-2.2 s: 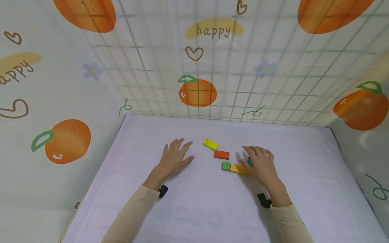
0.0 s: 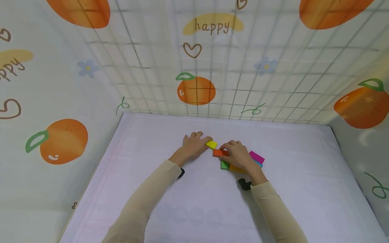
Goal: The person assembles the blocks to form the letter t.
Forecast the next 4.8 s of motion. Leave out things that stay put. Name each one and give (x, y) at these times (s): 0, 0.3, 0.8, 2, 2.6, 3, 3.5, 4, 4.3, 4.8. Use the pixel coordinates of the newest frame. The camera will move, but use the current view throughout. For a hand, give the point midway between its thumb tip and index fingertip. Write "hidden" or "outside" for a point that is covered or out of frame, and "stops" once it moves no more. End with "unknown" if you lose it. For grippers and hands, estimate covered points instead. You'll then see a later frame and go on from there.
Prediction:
yellow block: (211, 144) (210, 144) (202, 147) (186, 159) stops
red-orange block: (220, 153) (221, 153) (220, 153) (209, 158) (205, 160) stops
left hand: (209, 144) (208, 144) (199, 147) (185, 159) stops
right hand: (218, 154) (219, 154) (218, 154) (207, 159) (203, 161) (201, 161) stops

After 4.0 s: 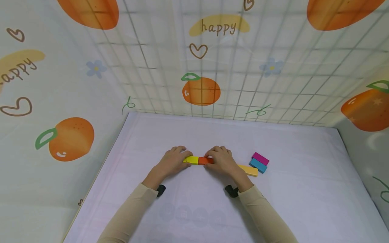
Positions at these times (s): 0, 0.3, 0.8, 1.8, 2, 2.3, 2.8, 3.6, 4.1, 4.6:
right hand: (204, 162) (203, 162) (203, 162) (207, 161) (211, 161) (217, 161) (226, 162) (249, 162) (261, 157) (261, 158)

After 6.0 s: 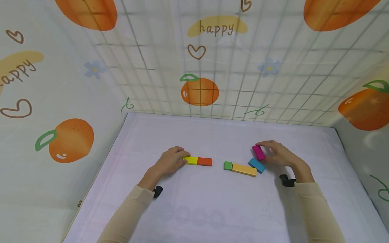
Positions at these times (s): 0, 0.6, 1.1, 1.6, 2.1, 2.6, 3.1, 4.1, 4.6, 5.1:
magenta block: (259, 153) (250, 152) (241, 151) (230, 150) (222, 149) (214, 149) (206, 148) (198, 149) stops
right hand: (257, 153) (248, 153) (240, 153) (228, 151) (221, 150) (213, 150) (204, 149) (197, 150) stops

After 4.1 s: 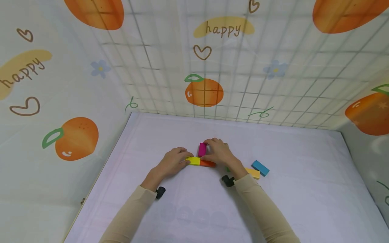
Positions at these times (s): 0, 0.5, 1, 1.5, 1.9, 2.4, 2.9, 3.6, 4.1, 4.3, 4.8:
right hand: (201, 151) (201, 151) (201, 151) (201, 151) (201, 151) (201, 151) (206, 150) (223, 155) (240, 160) (243, 161) (252, 163)

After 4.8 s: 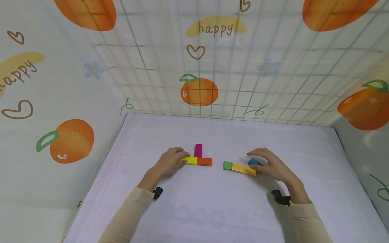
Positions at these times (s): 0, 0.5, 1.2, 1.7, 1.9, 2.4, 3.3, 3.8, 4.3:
long light-orange block: (244, 169) (244, 169) (244, 168) (243, 168) (243, 168) (243, 169) (226, 175) (216, 175) (205, 177)
right hand: (248, 161) (247, 166) (242, 170) (242, 170) (242, 170) (243, 170) (226, 176) (215, 176) (206, 177)

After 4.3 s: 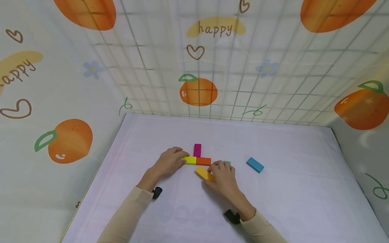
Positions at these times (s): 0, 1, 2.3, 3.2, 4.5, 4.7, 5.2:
long light-orange block: (206, 175) (204, 175) (200, 177) (195, 176) stops
right hand: (205, 176) (203, 179) (202, 186) (197, 185) (197, 185) (198, 185) (207, 180)

